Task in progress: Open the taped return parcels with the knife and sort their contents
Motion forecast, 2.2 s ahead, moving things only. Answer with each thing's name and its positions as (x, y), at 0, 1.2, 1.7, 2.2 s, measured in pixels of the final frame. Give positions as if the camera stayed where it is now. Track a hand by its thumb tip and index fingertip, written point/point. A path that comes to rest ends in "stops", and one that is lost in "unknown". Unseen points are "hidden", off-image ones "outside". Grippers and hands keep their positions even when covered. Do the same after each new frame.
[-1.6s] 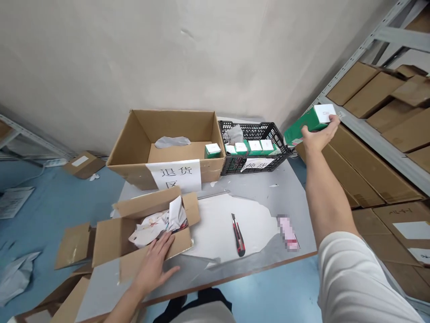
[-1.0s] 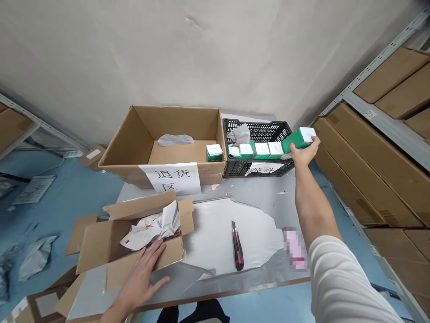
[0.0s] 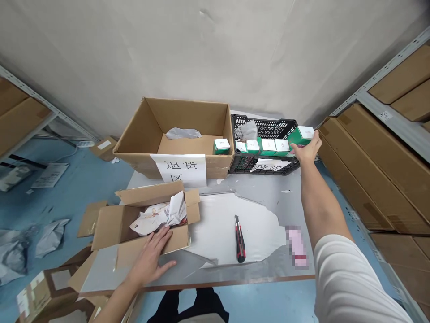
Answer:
open cardboard box with crumpled paper: (150, 224) (160, 218) (81, 222) (56, 220)
left hand: (173, 259)/(173, 231) (85, 251)/(126, 239) outside/(43, 259) outside/(22, 240)
right hand: (293, 143)/(315, 131) (197, 225)/(180, 225) (129, 214)/(119, 215) (88, 204)/(96, 196)

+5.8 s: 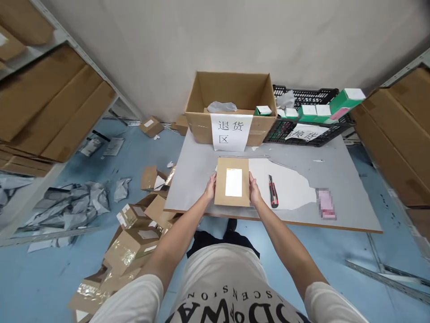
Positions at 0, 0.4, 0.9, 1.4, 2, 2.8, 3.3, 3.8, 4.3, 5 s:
taped cardboard parcel with white labels: (232, 182) (241, 182) (240, 182) (241, 180) (227, 173) (228, 173) (231, 178) stops
left hand: (210, 177)/(220, 171) (220, 177)/(226, 174) (228, 143)/(234, 152) (239, 150)/(239, 163) (198, 162)/(215, 170) (208, 182)/(211, 175) (216, 173)/(215, 173) (212, 169)/(213, 172) (212, 191)/(211, 182) (210, 167)/(209, 174)
right hand: (255, 179)/(248, 172) (258, 180)/(254, 173) (263, 218)/(257, 209) (265, 198)/(253, 190) (253, 159)/(240, 168) (245, 187)/(244, 182) (248, 174)/(253, 179) (251, 170)/(252, 177) (249, 196)/(256, 183) (252, 174)/(253, 180)

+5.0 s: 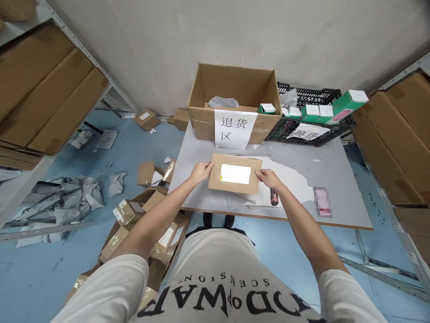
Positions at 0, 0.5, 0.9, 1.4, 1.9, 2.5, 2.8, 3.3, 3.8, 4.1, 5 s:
red and black utility knife: (274, 196) (274, 196) (274, 196) (274, 196) (274, 196) (274, 196) (274, 196) (275, 186) (273, 184) (277, 175) (224, 169)
left hand: (213, 164)/(212, 172) (215, 168)/(213, 176) (211, 176)/(210, 174) (211, 192)/(213, 186) (213, 170)/(210, 178) (217, 170)/(208, 177) (216, 169)/(210, 176) (228, 181)/(223, 161) (237, 187)/(231, 164) (237, 188)/(232, 167) (227, 198)/(225, 181)
right hand: (255, 172)/(256, 178) (247, 174)/(251, 182) (255, 179)/(253, 179) (247, 197)/(248, 188) (252, 180)/(254, 182) (248, 176)/(255, 182) (252, 174)/(252, 181) (273, 192)/(275, 192) (271, 192)/(274, 190) (273, 182)/(276, 179) (232, 174)/(225, 168)

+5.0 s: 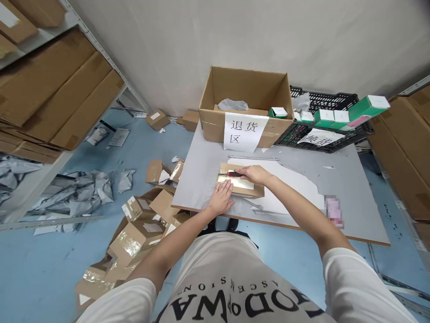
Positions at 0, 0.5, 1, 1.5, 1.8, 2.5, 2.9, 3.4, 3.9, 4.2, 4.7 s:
taped cardboard parcel with white labels: (241, 180) (240, 180) (241, 180) (241, 179) (241, 180) (244, 180) (242, 172) (240, 169) stops
red and black utility knife: (236, 174) (234, 172) (244, 173) (279, 181) (291, 191) (288, 194) (286, 186) (280, 183) (281, 185) (284, 183) (284, 182)
right hand: (241, 177)/(234, 171) (240, 176)/(232, 172) (250, 177)/(242, 174) (285, 187)/(275, 183) (297, 198)/(288, 191) (281, 200)/(279, 191) (279, 191)/(277, 183) (274, 187)/(272, 180) (276, 189)/(272, 181) (278, 187)/(274, 180) (278, 186)/(273, 179)

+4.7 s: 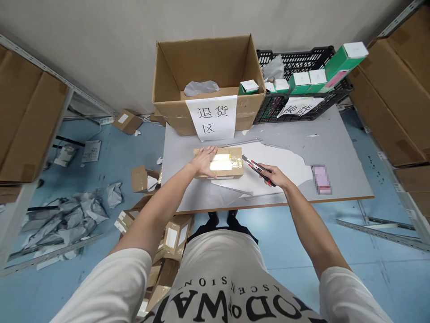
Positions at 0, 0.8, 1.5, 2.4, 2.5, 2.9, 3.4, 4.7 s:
red and black utility knife: (259, 172) (262, 188) (252, 173) (248, 147) (246, 144) (237, 142) (243, 159) (250, 159)
left hand: (216, 178)/(218, 148) (216, 178)/(219, 149) (197, 146)/(195, 140) (175, 154)/(197, 160) (175, 160)/(197, 164) (177, 178)/(202, 177) (183, 154)/(196, 155) (175, 142)/(194, 149)
right hand: (260, 171)/(255, 164) (264, 188)/(259, 180) (252, 176)/(251, 172) (249, 148)/(248, 147) (248, 145)/(246, 144) (239, 144)/(236, 142) (244, 162)/(244, 159) (250, 159)/(248, 158)

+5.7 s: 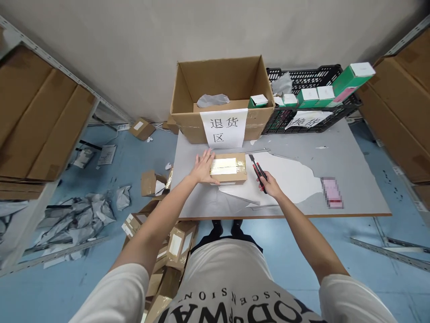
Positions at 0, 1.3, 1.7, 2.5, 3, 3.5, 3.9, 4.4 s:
red and black utility knife: (259, 174) (261, 180) (264, 185) (286, 181) (281, 185) (280, 185) (275, 186) (275, 186)
left hand: (220, 173)/(215, 155) (217, 185)/(218, 156) (216, 185)/(218, 156) (217, 187)/(217, 158) (218, 193)/(214, 174) (217, 195)/(214, 175) (222, 196)/(218, 176) (225, 201)/(219, 177)
right hand: (259, 177)/(259, 173) (259, 179)/(256, 179) (262, 186)/(258, 184) (286, 188)/(289, 182) (280, 194)/(285, 186) (278, 193)/(285, 185) (245, 166)/(248, 151) (225, 171)/(221, 159)

